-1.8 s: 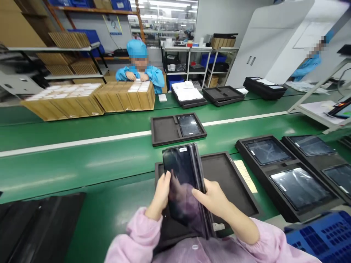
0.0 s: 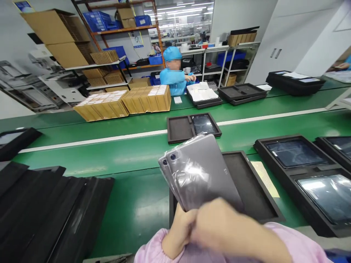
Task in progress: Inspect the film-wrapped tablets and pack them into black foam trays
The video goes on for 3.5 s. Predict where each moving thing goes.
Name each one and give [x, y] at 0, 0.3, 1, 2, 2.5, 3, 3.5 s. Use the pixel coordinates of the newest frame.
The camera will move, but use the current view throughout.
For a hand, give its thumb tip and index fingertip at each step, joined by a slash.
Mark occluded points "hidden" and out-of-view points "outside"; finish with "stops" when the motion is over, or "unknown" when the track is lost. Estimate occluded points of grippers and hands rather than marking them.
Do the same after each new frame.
film-wrapped gray tablet: [204, 179] [197, 180] [242, 163] [229, 173] stops
film-wrapped gray tablet: [169, 174] [167, 172] [176, 188] [206, 184] [210, 181] [213, 186] [215, 191]
left hand: [202, 213]/[198, 197] [201, 214]/[199, 194] [173, 205]/[171, 196] [193, 217]/[194, 202] [202, 204]/[201, 192] [177, 183]/[166, 171] [188, 197]/[186, 188]

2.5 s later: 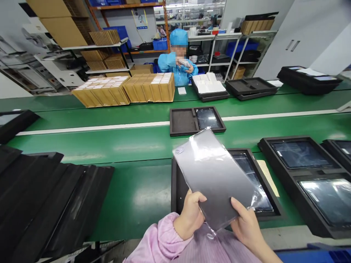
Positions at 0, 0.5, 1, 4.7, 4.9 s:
film-wrapped gray tablet: [215, 179] [223, 181] [234, 183] [313, 150] [313, 150]
left hand: [205, 201]/[204, 189] [180, 178]/[169, 164] [193, 194]/[191, 185] [183, 190]/[175, 179] [184, 194]/[183, 201]
right hand: [233, 199]/[229, 186] [244, 201]/[241, 195] [251, 205]/[248, 210] [202, 202]/[208, 207] [217, 199]/[210, 205]

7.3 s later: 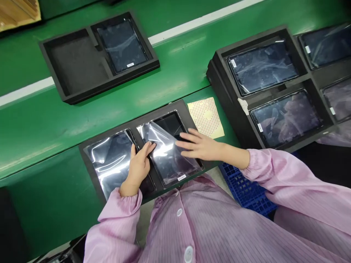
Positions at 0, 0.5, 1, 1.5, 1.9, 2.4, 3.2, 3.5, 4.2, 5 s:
film-wrapped gray tablet: [112, 164] [112, 164] [111, 179] [117, 187] [80, 228] [61, 253] [74, 242] [118, 170] [99, 204] [94, 205]
film-wrapped gray tablet: [169, 148] [169, 148] [157, 161] [128, 172] [96, 203] [88, 218] [95, 214] [108, 183] [105, 200] [103, 201]
left hand: [146, 158]/[151, 141] [148, 168]/[161, 166] [120, 182]/[124, 174] [105, 187]/[96, 179] [46, 254]/[54, 223] outside/[50, 239] [53, 220]/[67, 200] [72, 171]/[80, 161] [75, 157]/[75, 145] [73, 166]/[75, 146]
right hand: [188, 153]/[183, 160] [189, 121]/[189, 125] [161, 151]/[166, 154] [122, 164]/[131, 160] [93, 229]/[112, 198] [85, 240]/[105, 204] [94, 230]/[101, 200] [111, 196]/[118, 169] [73, 161]/[78, 144] [79, 168]/[80, 145]

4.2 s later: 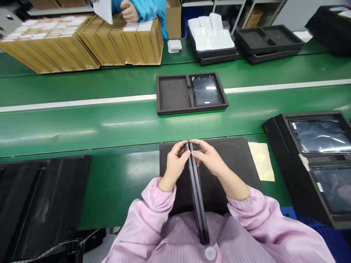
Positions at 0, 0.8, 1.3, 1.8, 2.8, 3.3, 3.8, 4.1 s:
film-wrapped gray tablet: [200, 191] [200, 190] [201, 189] [204, 188] [207, 176] [211, 173] [243, 247] outside
film-wrapped gray tablet: [195, 191] [195, 191] [196, 188] [198, 185] [200, 173] [204, 171] [217, 214] [219, 226]
left hand: [190, 151]/[189, 143] [193, 157]/[189, 143] [195, 162]/[190, 142] [199, 205]/[194, 173] [187, 132]/[202, 134] [190, 144]/[195, 135] [212, 176]/[212, 138] [204, 175]/[199, 142]
right hand: [191, 154]/[188, 143] [193, 160]/[191, 144] [195, 163]/[191, 142] [206, 196]/[200, 173] [196, 137]/[194, 129] [203, 142]/[201, 133] [231, 169]/[218, 137] [225, 178]/[210, 146]

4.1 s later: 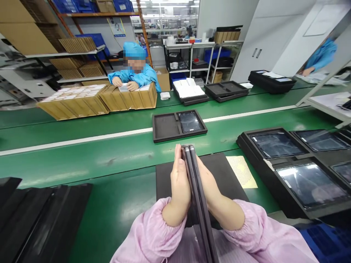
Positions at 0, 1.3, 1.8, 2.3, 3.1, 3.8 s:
film-wrapped gray tablet: [204, 201] [214, 206] [191, 185] [188, 190] [228, 177] [230, 185]
film-wrapped gray tablet: [197, 201] [207, 196] [192, 189] [180, 193] [163, 199] hidden
left hand: [179, 157]/[179, 146] [192, 194]/[200, 181] [185, 216]/[183, 206] [187, 220]/[186, 207] [157, 222]/[152, 208] unknown
right hand: [191, 159]/[186, 148] [229, 154]/[213, 167] [213, 164]/[226, 171] [207, 218]/[215, 225] [214, 183]/[212, 173] [167, 226]/[179, 251]

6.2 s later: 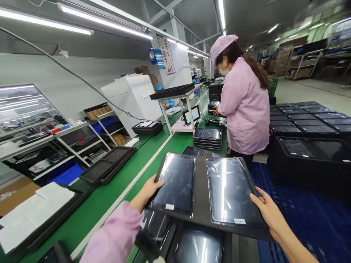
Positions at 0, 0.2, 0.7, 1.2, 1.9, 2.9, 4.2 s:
film-wrapped gray tablet: [233, 190] [228, 167] [227, 172] hidden hidden hidden hidden
film-wrapped gray tablet: [175, 183] [190, 154] [194, 160] hidden hidden hidden hidden
flat black foam tray: [201, 191] [207, 162] [209, 167] hidden hidden hidden hidden
left hand: [165, 180]/[163, 177] [183, 151]/[180, 148] [196, 182]/[191, 176] unknown
right hand: [248, 193]/[251, 188] [239, 168]/[247, 169] unknown

